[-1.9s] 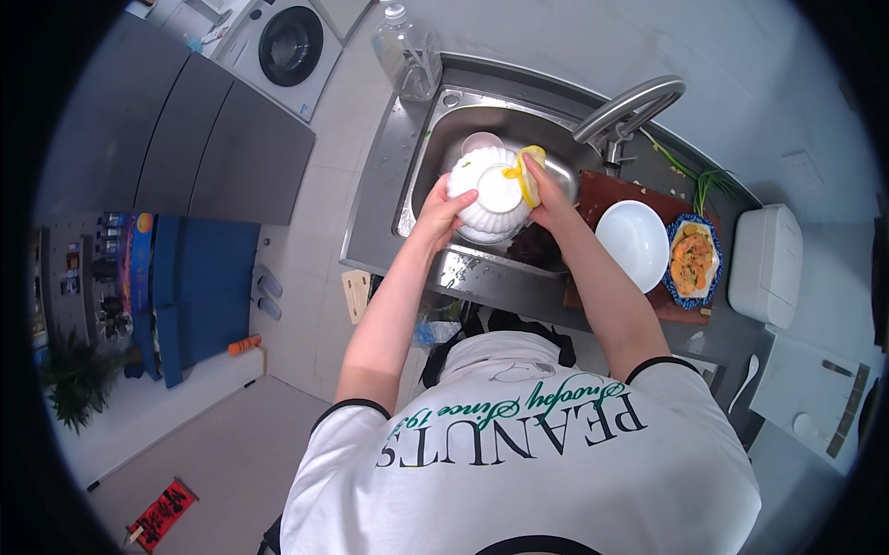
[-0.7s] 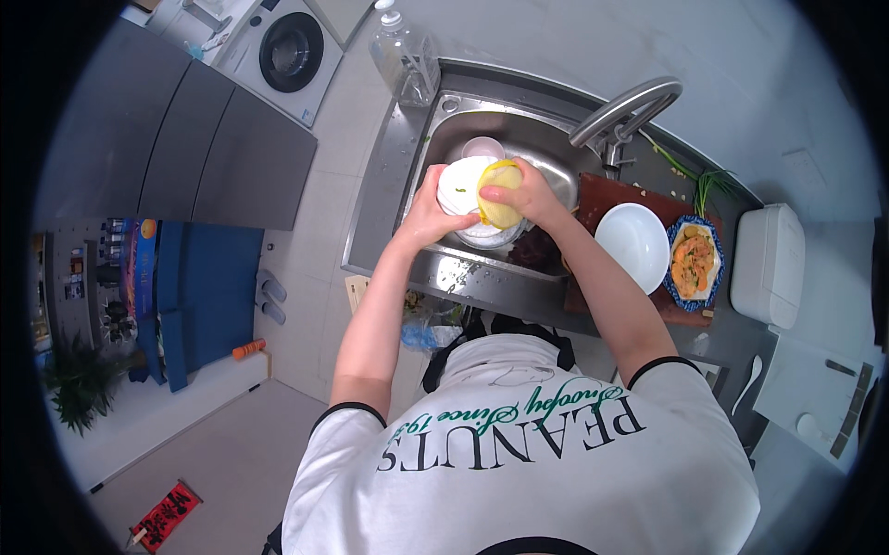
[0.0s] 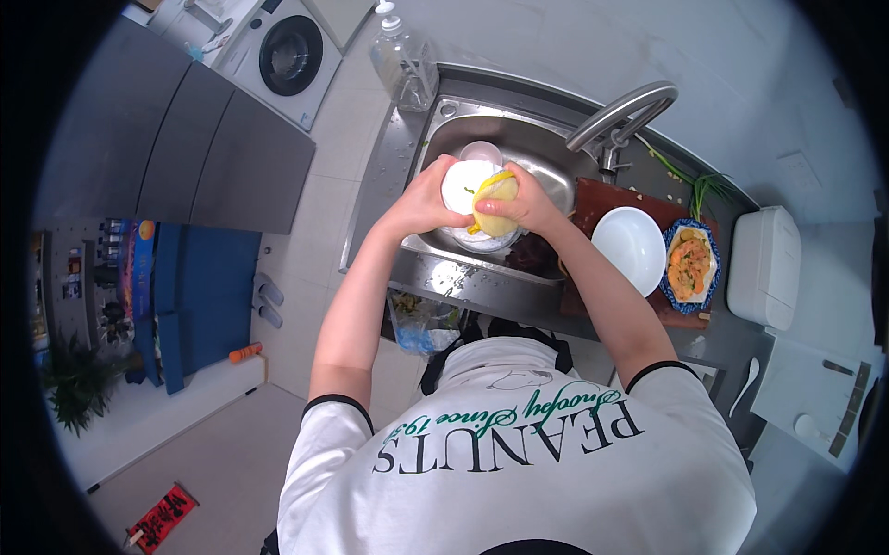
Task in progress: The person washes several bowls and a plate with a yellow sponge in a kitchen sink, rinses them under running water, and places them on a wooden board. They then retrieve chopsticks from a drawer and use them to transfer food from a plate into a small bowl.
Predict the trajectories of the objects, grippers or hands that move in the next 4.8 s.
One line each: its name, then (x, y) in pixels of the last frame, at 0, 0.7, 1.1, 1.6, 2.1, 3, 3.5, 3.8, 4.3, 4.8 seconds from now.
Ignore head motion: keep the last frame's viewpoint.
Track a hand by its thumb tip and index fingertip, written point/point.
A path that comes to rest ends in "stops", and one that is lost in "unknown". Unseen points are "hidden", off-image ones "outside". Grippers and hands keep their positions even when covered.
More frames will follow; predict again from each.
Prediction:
yellow sponge: (496, 204) (511, 213) (515, 196) (497, 187) (491, 203) (518, 188) (508, 199) (512, 176) (502, 207) (518, 201)
left hand: (471, 218)/(462, 171) (473, 231)/(463, 178) (474, 227)/(463, 173) (474, 228)/(473, 175) (475, 227)/(477, 172) (486, 208)/(464, 156) (474, 209)/(460, 164) (484, 217)/(470, 163) (479, 227)/(473, 175) (477, 226)/(468, 174)
right hand: (479, 204)/(488, 182) (495, 208)/(489, 190) (500, 185)/(490, 179) (481, 174)/(475, 170) (472, 201)/(476, 188) (511, 162)/(505, 156) (495, 185)/(493, 171) (501, 150)/(490, 156) (483, 202)/(487, 180) (501, 194)/(492, 179)

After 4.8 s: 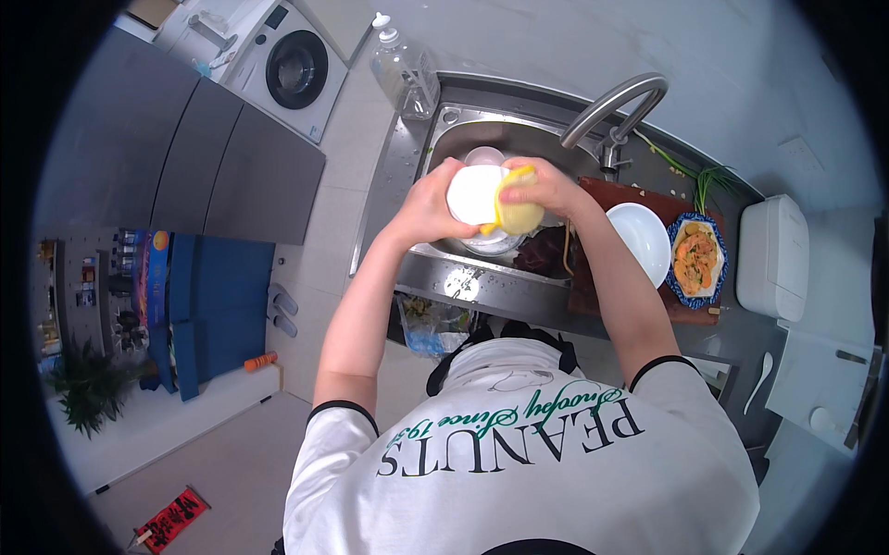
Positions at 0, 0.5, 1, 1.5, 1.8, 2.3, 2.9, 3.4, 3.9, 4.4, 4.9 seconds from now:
white fluted bowl: (481, 198) (487, 201) (484, 197) (487, 200) (481, 195) (479, 197) (486, 200) (481, 204) (483, 202) (480, 194) (474, 177)
yellow sponge: (518, 201) (512, 200) (512, 210) (517, 182) (512, 213) (513, 194) (516, 192) (501, 217) (496, 221) (505, 178) (517, 183)
left hand: (479, 227)/(469, 177) (482, 229)/(472, 179) (485, 226)/(460, 179) (487, 225)/(468, 182) (484, 222)/(458, 178) (483, 226)/(455, 182) (488, 231)/(464, 184) (479, 230)/(464, 184) (475, 226)/(462, 181) (482, 200)/(459, 130) (484, 204)/(448, 172)
right hand: (500, 194)/(493, 181) (500, 184)/(495, 185) (498, 208)/(498, 185) (511, 159)/(498, 158) (503, 196)/(498, 167) (507, 174)/(494, 163) (512, 168)/(503, 165) (483, 202)/(490, 190) (480, 211)/(490, 188) (507, 144)/(484, 151) (531, 153)/(508, 153)

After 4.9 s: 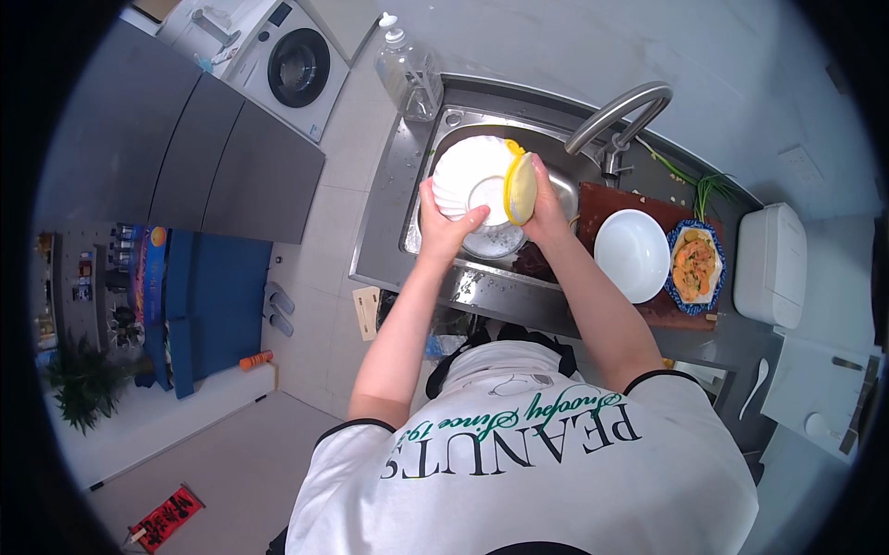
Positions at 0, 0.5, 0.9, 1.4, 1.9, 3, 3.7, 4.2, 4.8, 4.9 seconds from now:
white fluted bowl: (476, 180) (477, 195) (474, 199) (472, 198) (476, 188) (470, 178) (463, 151) (456, 164) stops
yellow sponge: (520, 187) (513, 196) (503, 221) (503, 208) (516, 173) (517, 168) (500, 178) (486, 183) (471, 207) (473, 206)
left hand: (487, 208)/(451, 175) (476, 224)/(456, 172) (472, 225)/(454, 181) (473, 229)/(458, 181) (478, 191)/(424, 139) (480, 205)/(446, 161) (459, 160)/(431, 148) (401, 155)/(426, 159) (397, 170)/(420, 168) (400, 170)/(421, 166)
right hand: (535, 158)/(511, 157) (521, 159)/(503, 164) (496, 200)/(493, 180) (499, 176)/(488, 176) (522, 146)/(496, 150) (521, 135)/(501, 133) (510, 138)/(503, 123) (480, 152)/(488, 121) (472, 174)/(486, 136) (468, 174)/(486, 136)

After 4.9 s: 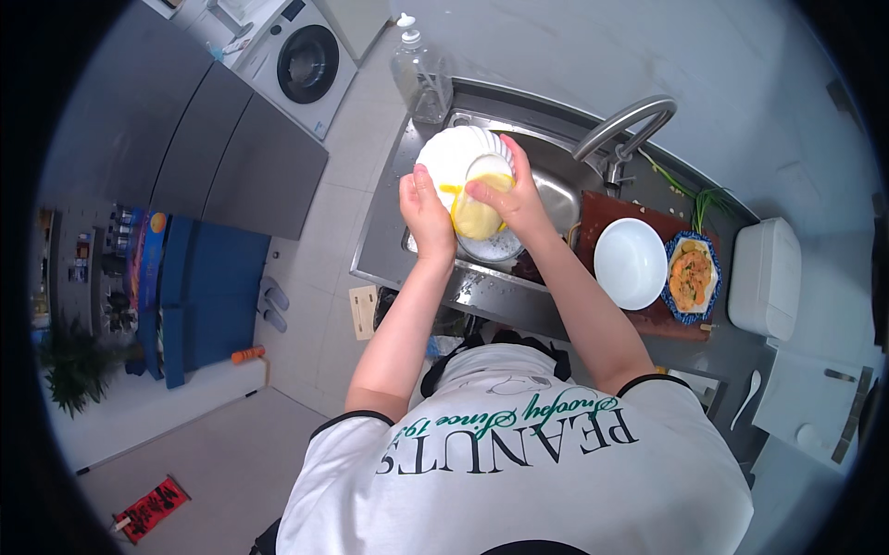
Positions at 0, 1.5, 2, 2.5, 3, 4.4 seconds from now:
white fluted bowl: (465, 171) (505, 190) (510, 220) (497, 196) (496, 173) (516, 233)
yellow sponge: (481, 207) hidden (495, 188) (510, 179) (507, 208) (493, 206)
left hand: (411, 168)/(430, 165) (464, 179)/(464, 164) (479, 210)/(488, 163) (470, 197)/(479, 159) (477, 197)/(459, 162) (489, 223)/(493, 199)
right hand: (477, 175)/(496, 139) (472, 207)/(479, 204) (491, 185)/(496, 164) (500, 175)/(515, 167) (495, 193)/(500, 190) (483, 204)/(484, 181)

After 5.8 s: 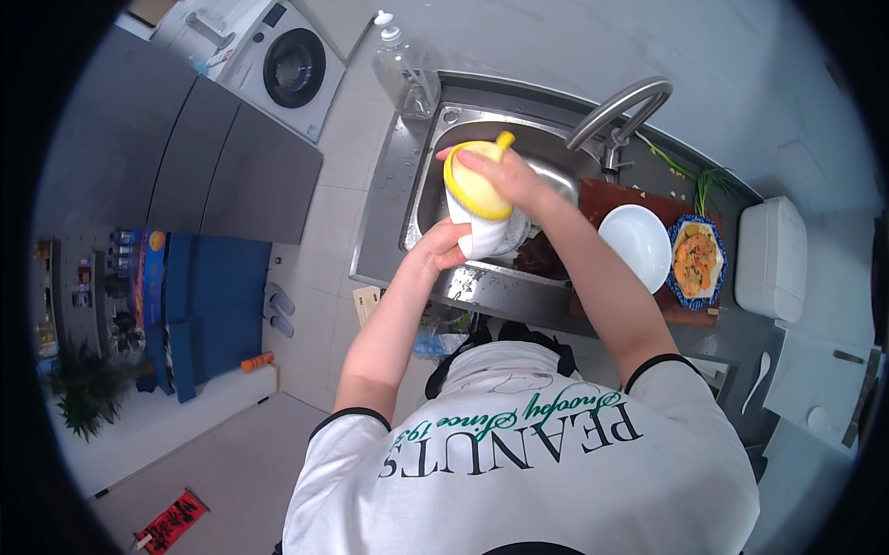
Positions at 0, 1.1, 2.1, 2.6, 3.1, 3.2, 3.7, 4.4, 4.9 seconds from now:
white fluted bowl: (486, 218) (439, 206) (632, 249) stops
yellow sponge: (478, 180) (468, 184) (663, 280) (665, 284) (694, 289) (681, 271) (503, 230) (496, 227) (495, 210)
small pink bowl: hidden hidden (486, 165) (486, 165) (479, 166) (477, 155) (489, 209) (484, 202) (494, 225)
left hand: (484, 220)/(495, 206) (461, 193)/(488, 207) (600, 236)/(597, 227) (471, 173)/(457, 167) (461, 174)/(455, 160) (461, 166)/(454, 147) (477, 219)/(489, 202) (475, 223)/(461, 200) (469, 221)/(471, 192)
right hand: (461, 163)/(447, 157) (448, 169)/(437, 150) (655, 267)/(657, 258) (660, 271)/(669, 267) (689, 276)/(700, 266) (664, 267)/(679, 249) (507, 241)/(510, 229) (497, 213)/(521, 202) (488, 207)/(495, 191)

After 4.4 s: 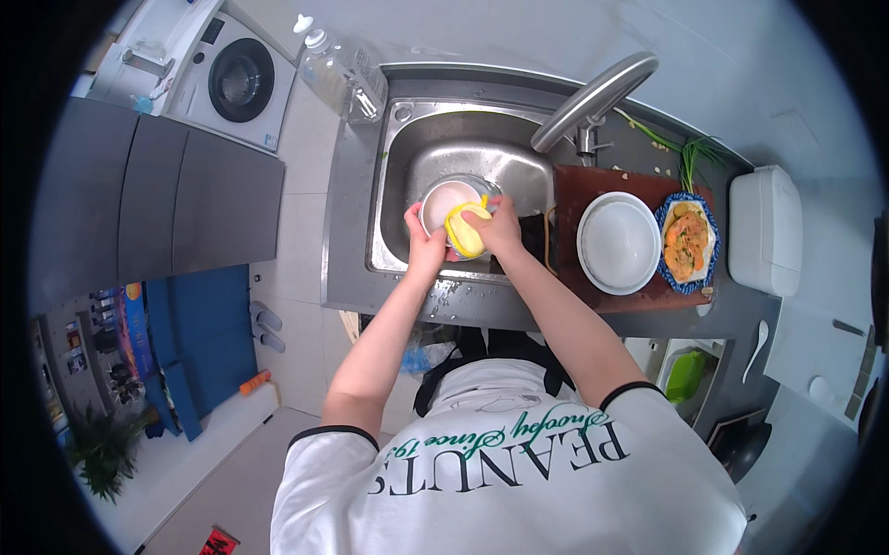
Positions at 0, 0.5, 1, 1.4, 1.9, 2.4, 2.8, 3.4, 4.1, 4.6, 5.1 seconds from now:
yellow sponge: (467, 229) (463, 213) (465, 205) (462, 207) (468, 191) (451, 206) (466, 200) (467, 207) (477, 199) (487, 170) (489, 162)
small pink bowl: (449, 210) (461, 240) (448, 220) (447, 215) (444, 193) (486, 243) (461, 199) (454, 204) (451, 202) (468, 186) (471, 188)
left hand: (443, 228)/(425, 204) (434, 232)/(433, 198) (438, 235)/(427, 212) (437, 232)/(411, 202) (439, 214)/(418, 183) (461, 230)/(461, 213) (441, 214)/(421, 177) (438, 217)/(417, 182) (440, 210)/(429, 186) (477, 221)/(468, 212) (460, 199)/(465, 184)
right hand: (466, 214)/(491, 197) (454, 210)/(460, 192) (457, 197)/(461, 163) (442, 212)/(444, 213) (451, 194)/(454, 200) (456, 207)/(464, 190) (447, 201)/(445, 202) (452, 206)/(453, 206) (465, 197)/(463, 185) (481, 161)/(478, 167) (481, 151)/(482, 123)

